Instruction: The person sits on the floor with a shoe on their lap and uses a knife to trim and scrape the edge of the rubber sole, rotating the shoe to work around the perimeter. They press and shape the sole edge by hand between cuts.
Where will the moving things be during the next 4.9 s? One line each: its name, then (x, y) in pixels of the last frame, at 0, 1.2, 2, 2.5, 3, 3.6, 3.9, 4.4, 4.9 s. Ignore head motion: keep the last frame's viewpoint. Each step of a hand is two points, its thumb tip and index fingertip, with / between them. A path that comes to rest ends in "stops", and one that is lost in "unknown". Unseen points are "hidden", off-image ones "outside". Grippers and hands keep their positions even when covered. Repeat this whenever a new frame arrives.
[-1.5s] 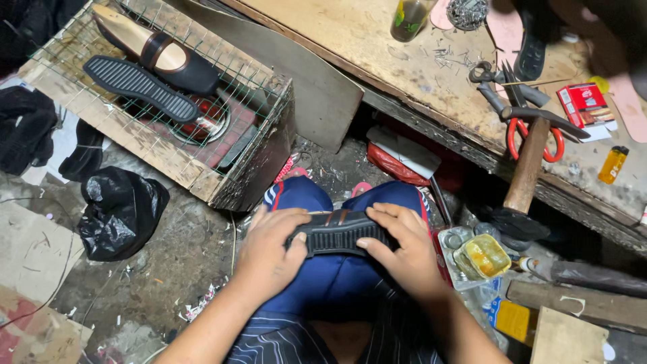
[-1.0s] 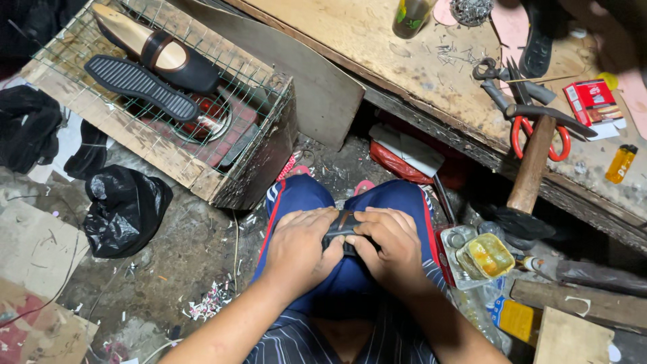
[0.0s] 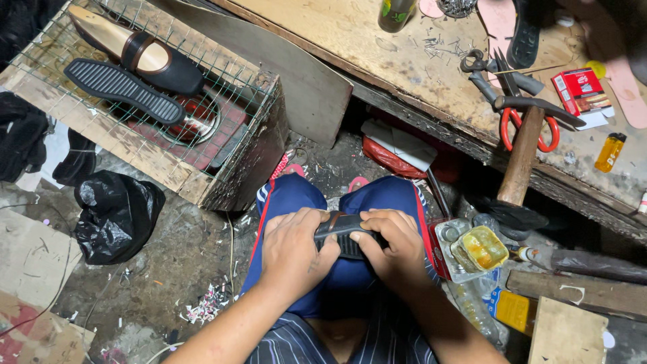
black shoe with brown strap and attached rubber sole: (340, 234) (328, 239) (328, 242) (323, 241) (313, 214) (325, 225) (331, 226) (327, 227) (333, 233)
left hand: (333, 238)/(326, 221) (352, 253)/(357, 219) (367, 253)/(347, 228) (355, 257)/(343, 226) (265, 210)/(264, 190) (323, 239)/(318, 222) (327, 239)/(324, 225) (334, 239)/(325, 224) (335, 244)/(340, 213)
right hand: (355, 236)/(366, 226) (364, 244)/(377, 226) (375, 248)/(389, 228) (370, 251)/(395, 217) (363, 247)/(359, 205) (342, 246)/(351, 218) (342, 245)/(352, 225) (341, 240)/(352, 232) (359, 253)/(370, 230)

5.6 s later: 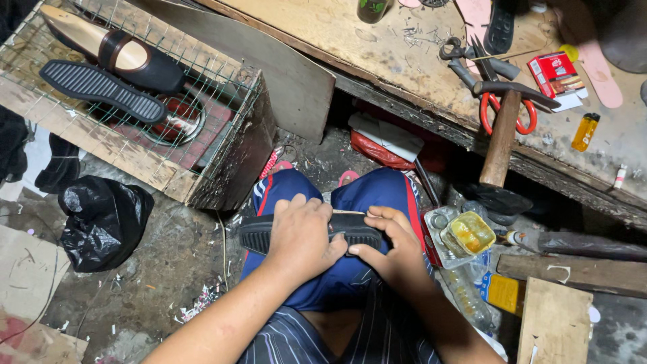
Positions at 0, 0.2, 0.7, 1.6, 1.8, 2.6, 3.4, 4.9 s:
black shoe with brown strap and attached rubber sole: (315, 233) (317, 234) (316, 233) (309, 229) (309, 231) (306, 237) (307, 241) (342, 236)
left hand: (341, 239)/(328, 221) (340, 242)/(327, 224) (336, 242)/(326, 224) (299, 241)/(297, 221) (303, 238)/(297, 224) (310, 241)/(301, 229) (300, 243)/(289, 229) (352, 249)/(348, 205)
right hand: (354, 249)/(368, 224) (357, 249)/(370, 231) (355, 244)/(364, 215) (323, 244)/(325, 223) (319, 238)/(326, 229) (313, 248)/(317, 223) (311, 248)/(313, 227) (352, 240)/(362, 227)

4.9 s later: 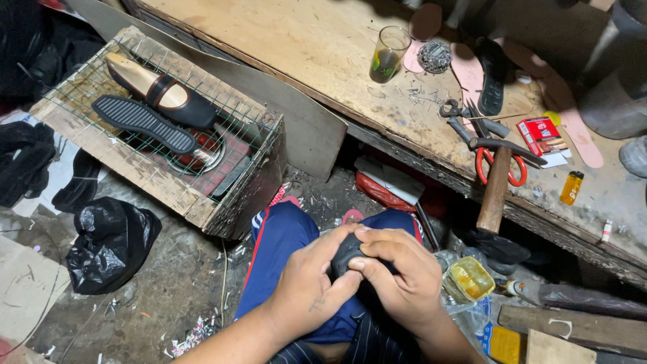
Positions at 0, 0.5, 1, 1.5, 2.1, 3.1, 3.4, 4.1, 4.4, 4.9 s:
black shoe with brown strap and attached rubber sole: (348, 257) (330, 262) (316, 274) (319, 275) (313, 273) (311, 275) (334, 271) (347, 289) (372, 258) (341, 262)
left hand: (357, 271)/(355, 227) (330, 276)/(329, 235) (313, 277)/(316, 252) (314, 283)/(312, 256) (290, 274)/(289, 256) (287, 282)/(284, 252) (338, 296)/(312, 239) (360, 311)/(348, 267) (356, 321)/(324, 232) (297, 305)/(299, 248)
right hand: (358, 262)/(368, 250) (344, 271)/(346, 251) (323, 278)/(333, 264) (322, 282)/(331, 265) (311, 284)/(321, 260) (308, 278)/(315, 252) (349, 294)/(344, 254) (341, 318)/(341, 275) (431, 248)/(406, 227) (401, 273)/(406, 229)

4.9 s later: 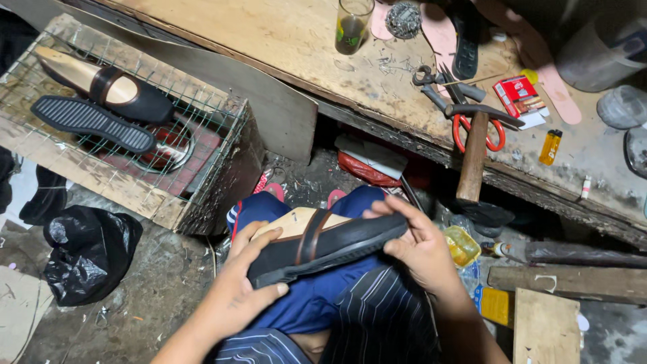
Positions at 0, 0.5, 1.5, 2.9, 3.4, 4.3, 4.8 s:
black shoe with brown strap and attached rubber sole: (323, 243) (318, 249) (316, 240) (322, 215) (325, 215) (323, 217) (323, 208)
wooden-handled cobbler's hammer: (475, 149) (475, 149) (475, 149) (368, 236) (431, 243) (404, 226) (443, 245)
left hand: (282, 291)/(278, 233) (277, 291)/(277, 235) (334, 282)/(318, 220) (285, 210)/(284, 206) (286, 208)/(285, 208) (284, 209)/(283, 208) (279, 192)/(272, 188)
right hand: (386, 247)/(388, 201) (374, 253)/(372, 226) (326, 277)/(333, 257) (374, 272)/(382, 244) (375, 251)/(381, 246) (411, 260)/(415, 250) (424, 265)/(425, 253)

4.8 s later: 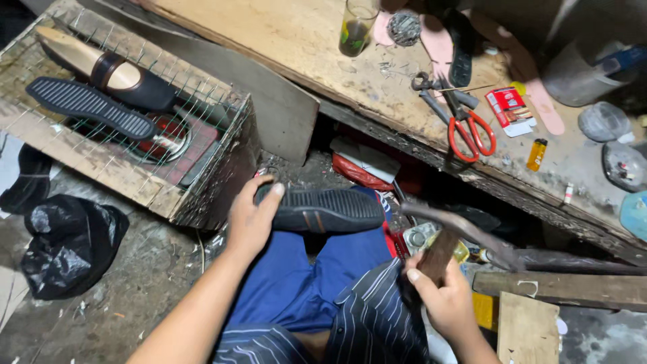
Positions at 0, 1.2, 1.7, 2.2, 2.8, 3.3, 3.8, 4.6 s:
black shoe with brown strap and attached rubber sole: (321, 209) (318, 227) (289, 258) (285, 248) (291, 251) (297, 254) (302, 256) (280, 246)
wooden-handled cobbler's hammer: (442, 248) (342, 186) (334, 231) (319, 226) (328, 221) (326, 211) (344, 228) (335, 260)
left hand: (279, 192)/(270, 187) (284, 185)/(278, 207) (276, 194)/(263, 216) (276, 192)/(264, 215) (274, 189)/(277, 215) (280, 196)/(286, 216) (289, 194)/(290, 217) (303, 274)/(279, 225)
right hand: (419, 270)/(421, 257) (322, 213)/(345, 203) (321, 239)/(323, 244) (309, 231)/(314, 232) (316, 235)/(325, 237) (313, 228)/(321, 228) (331, 229)/(335, 232) (352, 217)/(352, 240)

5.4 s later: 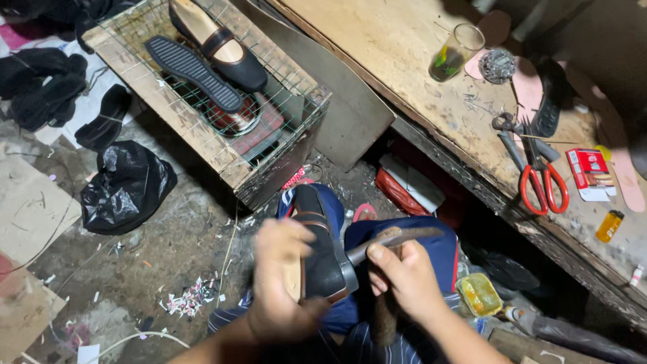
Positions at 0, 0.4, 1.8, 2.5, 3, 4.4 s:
black shoe with brown strap and attached rubber sole: (318, 251) (312, 230) (312, 209) (360, 246) (352, 244) (340, 261)
wooden-handled cobbler's hammer: (385, 273) (381, 277) (376, 249) (447, 298) (423, 286) (396, 271)
left hand: (322, 276)/(298, 236) (301, 213)/(287, 199) (295, 189)/(303, 200) (329, 170)/(338, 177) (327, 176)/(338, 184) (336, 189)/(354, 200)
right hand: (374, 249)/(374, 256) (349, 280)/(362, 277) (342, 250)/(353, 244) (453, 295)/(441, 278) (400, 284)/(397, 283) (372, 272)/(373, 272)

